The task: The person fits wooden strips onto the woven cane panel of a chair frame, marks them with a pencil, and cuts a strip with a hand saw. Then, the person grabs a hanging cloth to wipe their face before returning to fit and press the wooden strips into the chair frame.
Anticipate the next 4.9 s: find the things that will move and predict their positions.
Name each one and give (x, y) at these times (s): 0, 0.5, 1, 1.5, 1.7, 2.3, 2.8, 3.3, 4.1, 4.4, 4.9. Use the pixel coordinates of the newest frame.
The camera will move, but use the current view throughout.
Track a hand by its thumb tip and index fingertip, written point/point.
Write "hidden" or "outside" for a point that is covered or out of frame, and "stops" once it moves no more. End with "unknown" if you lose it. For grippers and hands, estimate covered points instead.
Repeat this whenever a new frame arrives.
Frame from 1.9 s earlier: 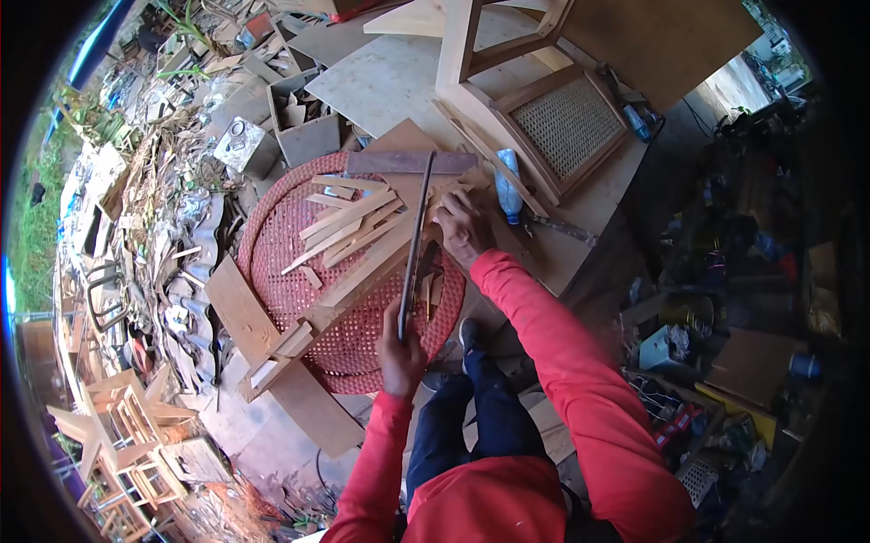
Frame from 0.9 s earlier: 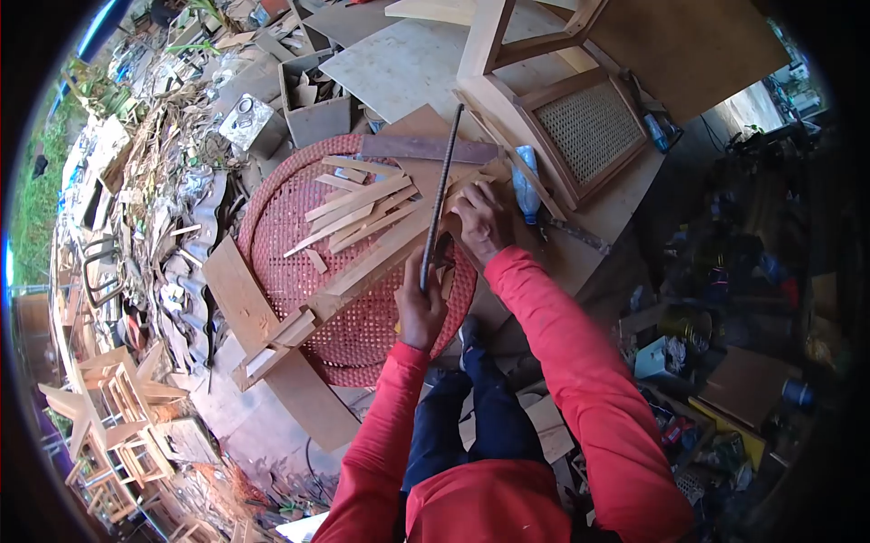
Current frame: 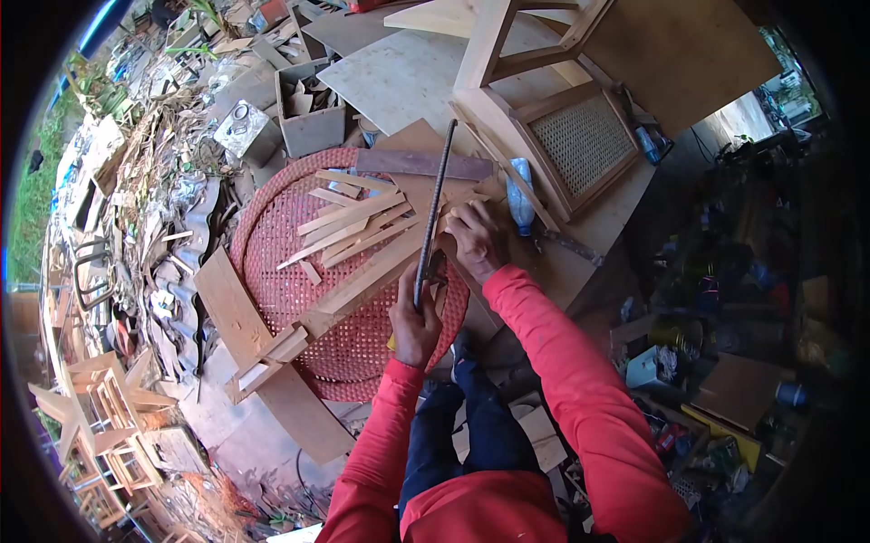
metal-framed hand saw: (435, 213) (435, 215) (416, 292) (437, 207) (426, 260) (429, 221) (436, 206) (421, 287) (365, 298) (302, 334) (391, 388)
thin mitred wooden strip: (435, 220) (438, 217) (437, 218) (435, 217) (438, 215) (439, 215) (438, 215) (437, 213) (405, 239) (405, 239) (360, 275)
short wooden strip offcut: hidden hidden hidden hidden hidden hidden hidden hidden (436, 298) (370, 200) (364, 213)
left hand: (425, 292)/(420, 271) (424, 286)/(421, 266) (406, 369)/(404, 346) (424, 287)/(418, 264) (414, 337)/(409, 314) (420, 301)/(416, 278) (426, 277)/(423, 254) (407, 372)/(404, 349) (357, 418)/(345, 389) (332, 442)/(317, 419) (362, 470)/(349, 447)
right hand: (456, 228)/(454, 226) (460, 226)/(454, 221) (455, 229)/(454, 225) (456, 227)/(455, 224) (458, 227)/(456, 223) (460, 230)/(457, 224) (458, 230)/(458, 224) (457, 227)/(456, 221) (445, 309)/(437, 294) (380, 238)/(366, 212) (395, 252)/(390, 246)

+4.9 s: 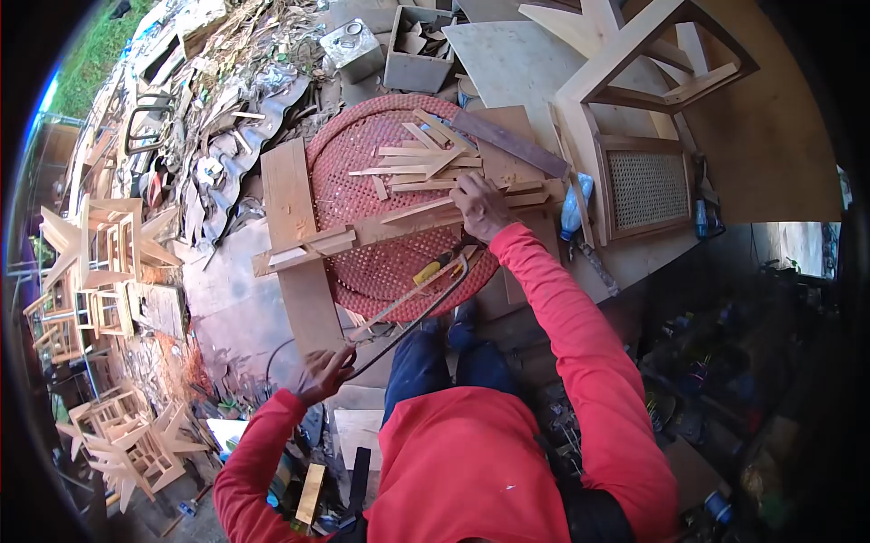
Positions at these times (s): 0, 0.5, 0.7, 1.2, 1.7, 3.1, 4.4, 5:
metal-framed hand saw: (401, 315) (395, 268) (395, 268) (395, 268) (395, 268) (395, 268) hidden hidden
thin mitred wooden strip: (424, 209) (448, 271) (435, 328) hidden hidden hidden hidden hidden
thin-framed eyeglasses: hidden hidden hidden hidden hidden (452, 472) hidden (595, 373)
left hand: (350, 372)/(350, 346) (367, 317)/(370, 289) (421, 345)/(429, 323) (389, 287)/(383, 264) unknown
right hand: (460, 204)/(458, 197) (479, 292)/(480, 281) (452, 346)/(450, 331) (547, 423)/(544, 401) unknown

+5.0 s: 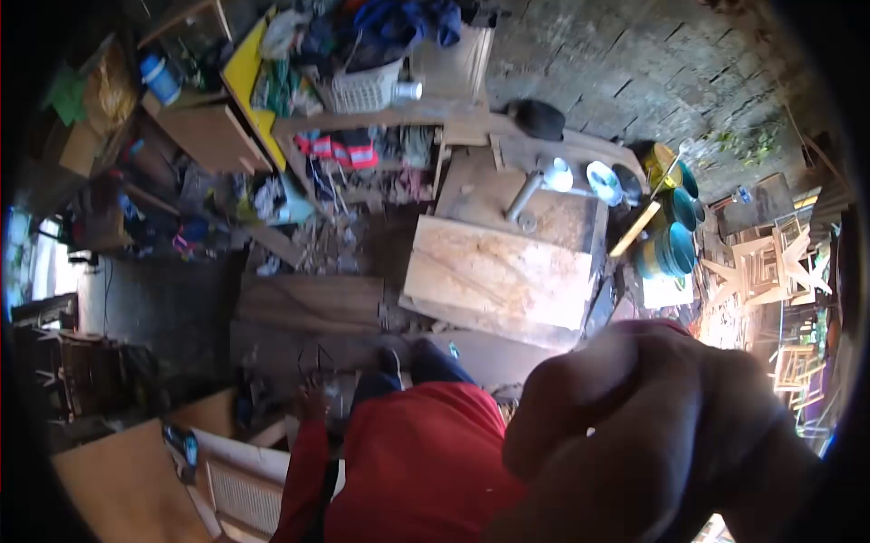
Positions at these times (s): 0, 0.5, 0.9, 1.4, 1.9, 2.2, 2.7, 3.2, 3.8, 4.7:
white striped towel: hidden hidden hidden hidden hidden hidden hidden (400, 341) (379, 413) (453, 355)
thin-framed eyeglasses: (317, 369) (311, 391) hidden hidden hidden hidden hidden hidden hidden (310, 414)
left hand: (314, 386)/(309, 385) (325, 414)/(316, 414) (329, 428)/(310, 416) (312, 375)/(287, 367) (314, 376)/(291, 370) (333, 401)/(311, 395) (341, 405)/(321, 400) (344, 402)/(326, 399) (338, 398)/(323, 395) (353, 420)/(342, 419)
right hand: outside outside (356, 331)/(283, 315) unknown

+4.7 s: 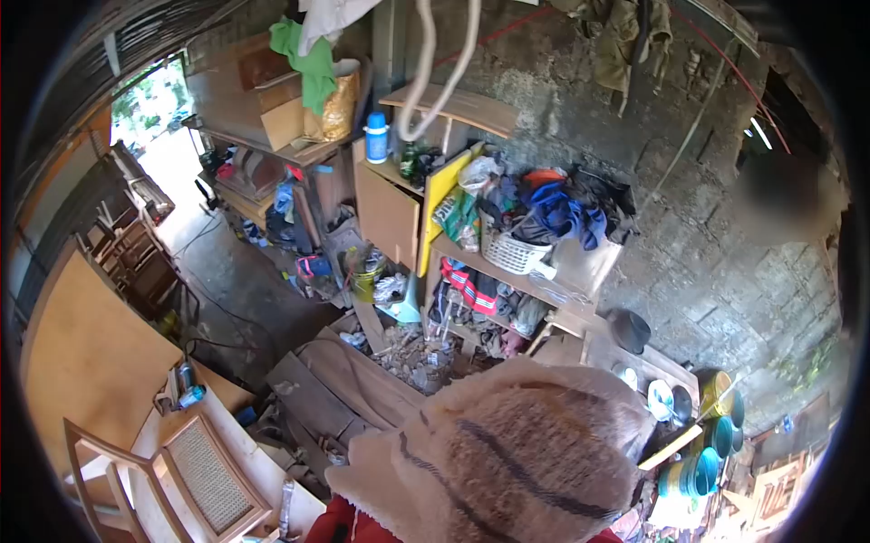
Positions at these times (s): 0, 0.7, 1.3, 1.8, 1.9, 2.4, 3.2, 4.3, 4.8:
white striped towel: (503, 455) (569, 451) (476, 469) (492, 465) (488, 463) (536, 405) (408, 420) hidden hidden
thin-framed eyeglasses: (330, 455) (342, 450) (344, 451) hidden hidden hidden (336, 458) hidden (347, 443)
left hand: (362, 482)/(352, 476) (361, 466)/(356, 466) (365, 472)/(356, 466) (370, 454)/(361, 447) (369, 455)/(361, 448) (365, 463)/(357, 457) (350, 477)/(343, 473) unknown
right hand: (498, 441)/(488, 426) (461, 406)/(425, 374) (476, 489)/(479, 481) (489, 465)/(499, 468) (493, 476)/(503, 460) (542, 420)/(537, 377) (412, 510)/(373, 452) unknown

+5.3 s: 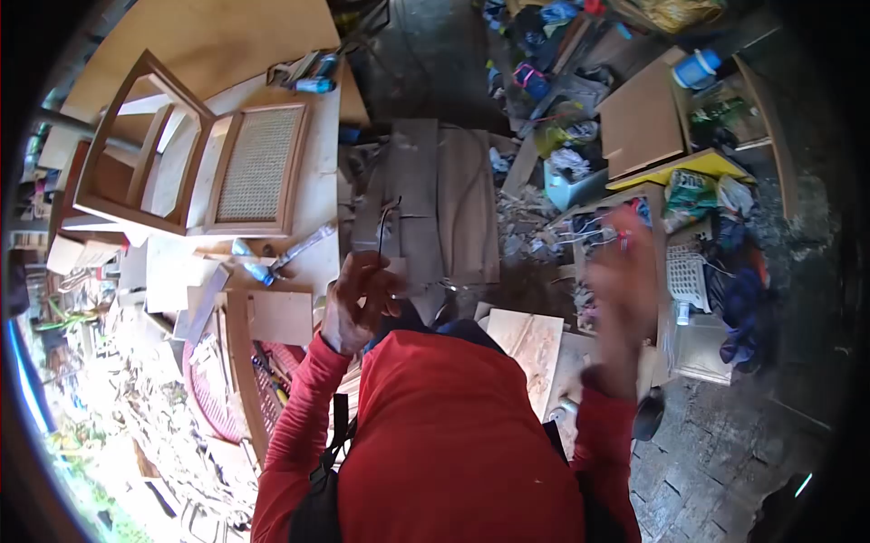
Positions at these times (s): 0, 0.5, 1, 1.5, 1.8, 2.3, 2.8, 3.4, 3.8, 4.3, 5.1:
thin-framed eyeglasses: (387, 244) (273, 328) hidden hidden hidden hidden hidden hidden hidden hidden hidden
left hand: (378, 277)/(382, 267) (256, 358)/(185, 288) (135, 305)/(142, 287) (149, 434)/(128, 429) (232, 382)/(231, 381) (231, 346)/(225, 347) (249, 337)/(240, 345) (262, 279)/(258, 283) (290, 373)/(290, 379) (292, 405)/(281, 414) (281, 138)/(274, 136)
right hand: (579, 274)/(609, 217) (421, 283)/(418, 250) (302, 167)/(324, 149) (156, 185)/(154, 158) (194, 206)/(189, 199) (222, 217)/(222, 217) (260, 167)/(259, 168) (257, 143)/(255, 146) (259, 137)/(258, 139) (239, 192)/(238, 195) (286, 132)/(273, 134)

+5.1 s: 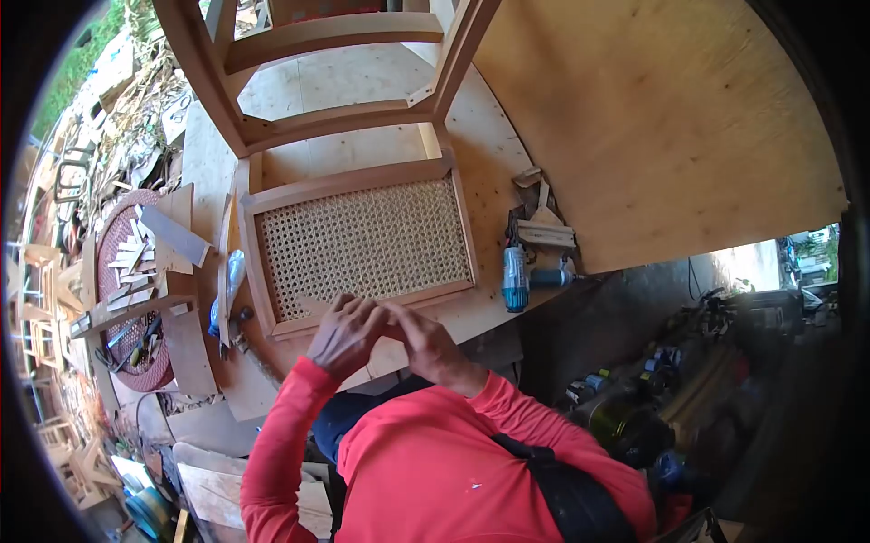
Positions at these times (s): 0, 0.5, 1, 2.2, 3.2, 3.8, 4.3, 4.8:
thin mitred wooden strip: hidden (504, 216) (462, 217) stops
left hand: (382, 326)/(383, 311) (404, 305)/(416, 289) (408, 303)/(415, 294) (411, 302)/(423, 288) stops
right hand: (395, 332)/(387, 308) (511, 258)/(513, 251) (466, 245)/(476, 235) (461, 243)/(461, 218) (458, 253)/(465, 218) (467, 268)/(466, 223) stops

